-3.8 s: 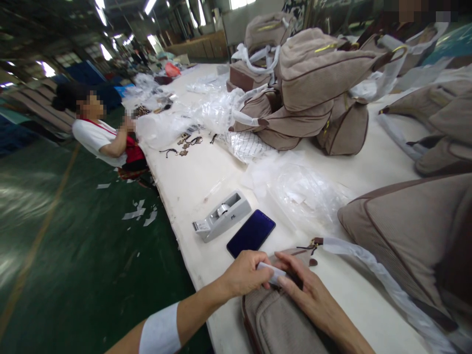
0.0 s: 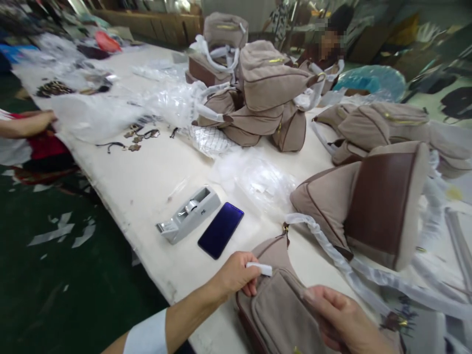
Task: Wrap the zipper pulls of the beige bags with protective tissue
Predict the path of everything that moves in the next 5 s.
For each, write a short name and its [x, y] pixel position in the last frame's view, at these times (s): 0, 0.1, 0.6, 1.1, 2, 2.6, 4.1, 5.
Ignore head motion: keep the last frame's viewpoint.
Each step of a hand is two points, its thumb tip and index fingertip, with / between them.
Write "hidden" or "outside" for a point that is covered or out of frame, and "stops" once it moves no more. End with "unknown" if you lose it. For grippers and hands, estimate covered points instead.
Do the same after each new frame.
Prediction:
beige shoulder bag: [284, 310] [278, 306] [267, 299] [265, 304] [306, 334] [281, 312] [285, 287] [273, 287]
small white tissue piece: [260, 268] [261, 269] [258, 267] [263, 269] [266, 270] [268, 264] [266, 269] [255, 260]
piece of clear tape: [302, 292] [280, 278] [263, 276] hidden hidden hidden hidden hidden
left hand: [262, 272]/[261, 273] [261, 273]/[260, 274] [259, 274]/[260, 274] [261, 270]/[258, 272] [265, 266]/[264, 271] [267, 260]/[263, 261] [259, 277]/[262, 273] [253, 261]/[251, 263]
right hand: [308, 290]/[314, 312] [277, 272]/[289, 292] [259, 269]/[273, 285] [258, 275]/[264, 285] [253, 260]/[251, 270] [285, 264]/[288, 273] [276, 258]/[270, 262] [267, 280]/[255, 265]

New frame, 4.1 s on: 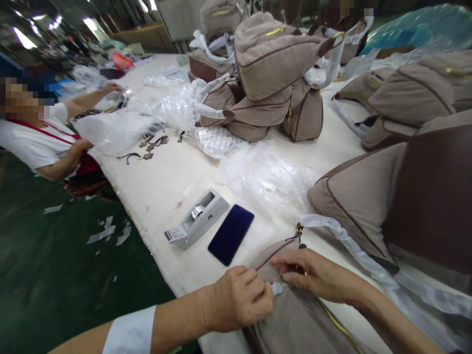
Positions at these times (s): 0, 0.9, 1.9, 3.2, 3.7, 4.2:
beige shoulder bag: [299, 315] [285, 309] [280, 319] [294, 324] outside outside
small white tissue piece: [276, 288] [264, 274] [256, 276] [264, 290] [257, 287] [259, 295]
left hand: [267, 298]/[270, 293] [262, 275]/[258, 278] [263, 281]/[260, 282] [272, 287]/[259, 291] [271, 293]/[260, 293] [272, 305]/[260, 303]
right hand: [287, 276]/[279, 281] [278, 300]/[263, 280] [266, 270]/[266, 276] [265, 323]/[261, 300] outside outside

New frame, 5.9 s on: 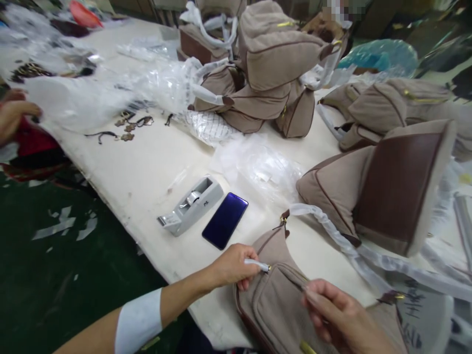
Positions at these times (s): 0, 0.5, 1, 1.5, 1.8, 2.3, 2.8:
beige shoulder bag: [291, 305] [280, 299] [289, 309] [290, 309] [299, 306] [306, 301] [305, 296]
small white tissue piece: [256, 265] [253, 263] [254, 264] [255, 260] [253, 260] [251, 261] [266, 267]
piece of clear tape: [302, 288] [264, 276] [262, 271] hidden hidden hidden hidden
left hand: [261, 269]/[258, 269] [257, 269]/[258, 268] [259, 268]/[258, 271] [260, 260]/[259, 255] [265, 259]/[265, 245] [261, 263]/[260, 242] [260, 280]/[270, 247]
right hand: [295, 282]/[297, 297] [260, 264]/[265, 278] [258, 267]/[268, 274] [261, 268]/[258, 266] [264, 265]/[263, 261] [262, 266]/[256, 265] [276, 274]/[266, 282]

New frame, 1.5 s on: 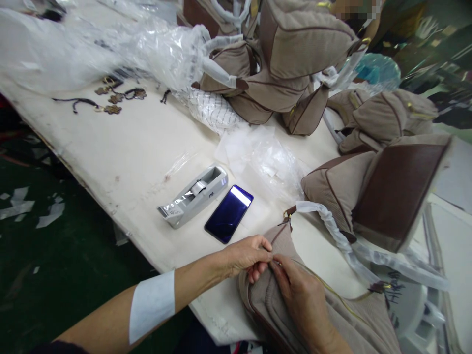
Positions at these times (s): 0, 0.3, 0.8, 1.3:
beige shoulder bag: [310, 305] [315, 301] [319, 295] [324, 292]
small white tissue piece: [268, 256] [266, 256] [262, 256] [283, 263]
left hand: [278, 256]/[272, 251] [281, 254]/[277, 241] [277, 259]/[269, 237] [276, 276]/[290, 244]
right hand: [276, 264]/[271, 262] [275, 260]/[274, 256] [274, 261]/[266, 260] [294, 270]/[283, 278]

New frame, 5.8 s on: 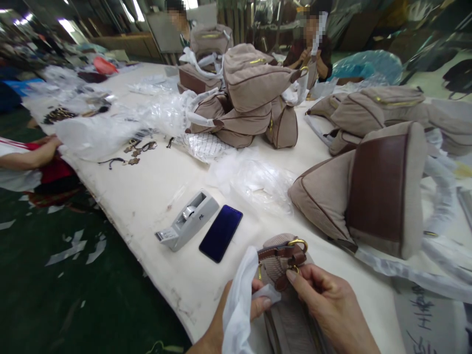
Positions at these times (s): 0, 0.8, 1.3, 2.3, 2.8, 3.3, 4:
beige shoulder bag: [289, 310] [290, 310] [288, 308] [289, 305] [291, 306] [307, 313] [317, 339]
small white tissue piece: hidden [286, 293] [283, 294] [273, 281] [273, 281] [286, 287] [286, 279]
right hand: [288, 272]/[291, 292] [294, 283]/[299, 278] [295, 282]/[289, 286] [293, 273]/[278, 268] [294, 278]/[277, 273] [303, 279]/[288, 279] [314, 286]/[297, 275]

